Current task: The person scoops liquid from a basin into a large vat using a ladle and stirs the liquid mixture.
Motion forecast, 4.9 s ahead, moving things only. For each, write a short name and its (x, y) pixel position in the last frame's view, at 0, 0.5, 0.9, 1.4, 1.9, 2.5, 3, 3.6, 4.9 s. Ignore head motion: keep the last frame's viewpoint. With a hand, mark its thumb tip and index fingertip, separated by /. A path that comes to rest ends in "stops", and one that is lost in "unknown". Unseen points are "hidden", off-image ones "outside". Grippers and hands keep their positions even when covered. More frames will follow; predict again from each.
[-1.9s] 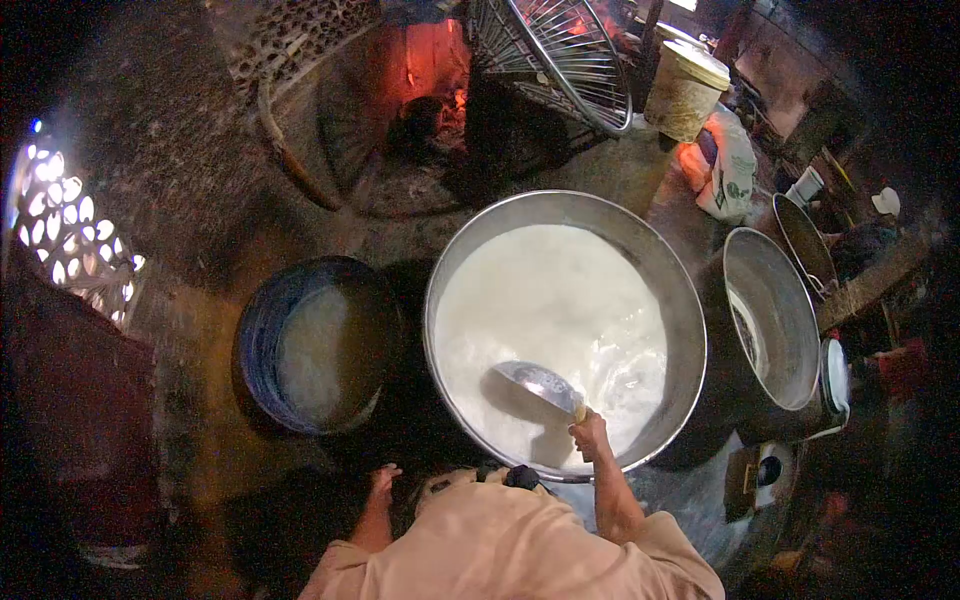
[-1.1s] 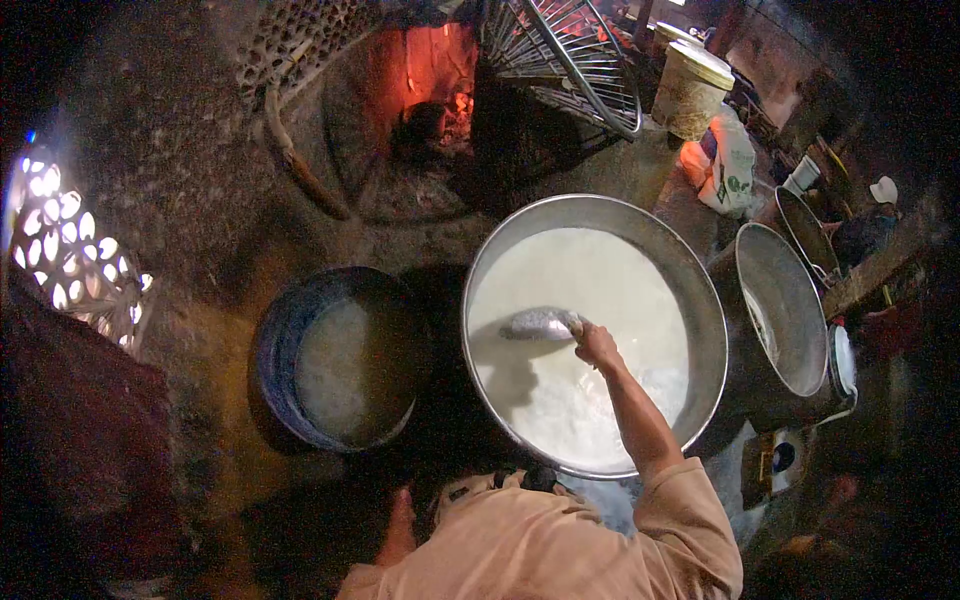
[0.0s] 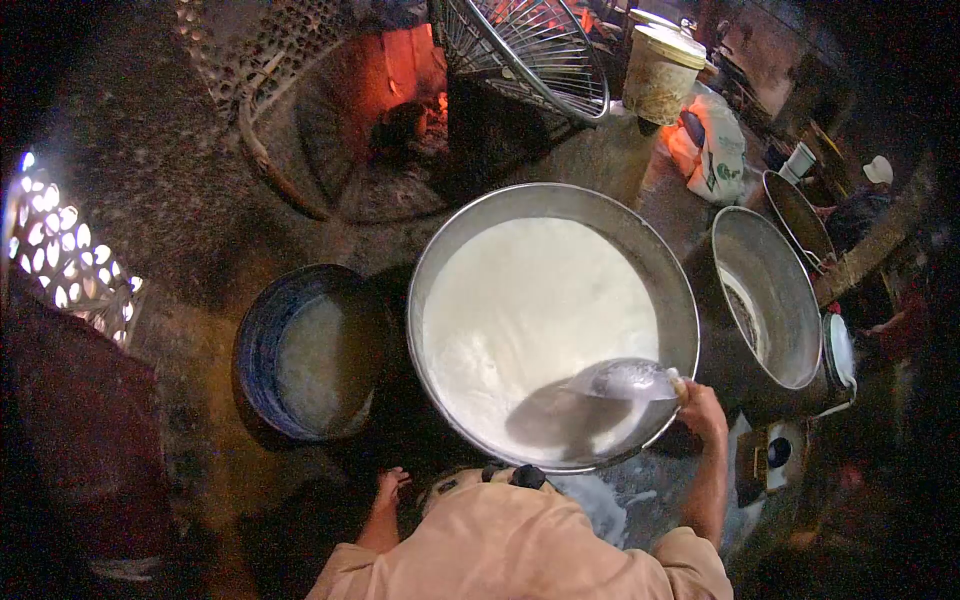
large metal ladle with wooden handle: (624, 381) (601, 349) (542, 374) (498, 375) (488, 318) (553, 392) (618, 385) (568, 360) (490, 337)
left hand: (402, 471)/(400, 466) (400, 483)/(399, 477) (397, 474)/(395, 470) (384, 479)/(382, 463) (373, 477)/(381, 474) (383, 457)/(387, 454) (400, 471)/(399, 467) (393, 482)/(391, 482) (361, 474)/(364, 466)
right hand: (682, 400)/(679, 388) (632, 384)/(634, 376) (578, 410)/(580, 403) (555, 420)/(553, 398) (532, 333)/(527, 318) (591, 412)/(582, 391) (672, 411)/(672, 394) (601, 397)/(603, 388) (530, 351)/(533, 346)

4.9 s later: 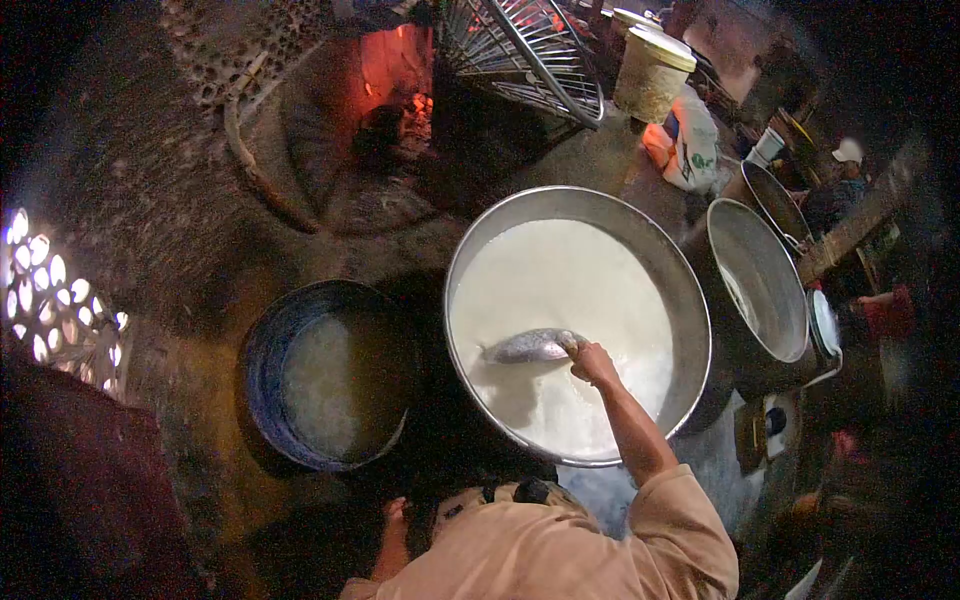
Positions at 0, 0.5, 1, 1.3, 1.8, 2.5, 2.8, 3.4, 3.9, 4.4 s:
large metal ladle with wooden handle: (533, 346) (588, 400) (634, 429) (660, 436) (780, 445) (825, 507) (725, 526) (788, 482) (852, 330) (739, 314)
left hand: (400, 502)/(401, 492) (403, 484)/(407, 480) (433, 530)/(433, 526) (433, 516)/(433, 511) (445, 498)/(446, 496) (564, 475)/(563, 475) (598, 477)/(597, 479) (658, 436)/(657, 440) (706, 379)/(703, 380) (707, 458)/(708, 459)
right hand: (575, 357)/(576, 351) (630, 415)/(630, 404) (674, 417)/(679, 418) (700, 419)/(706, 416) (818, 455)/(826, 449) (796, 534)/(792, 533) (707, 551)/(693, 553) (765, 500)/(757, 502) (827, 347)/(826, 350) (743, 343)/(739, 341)

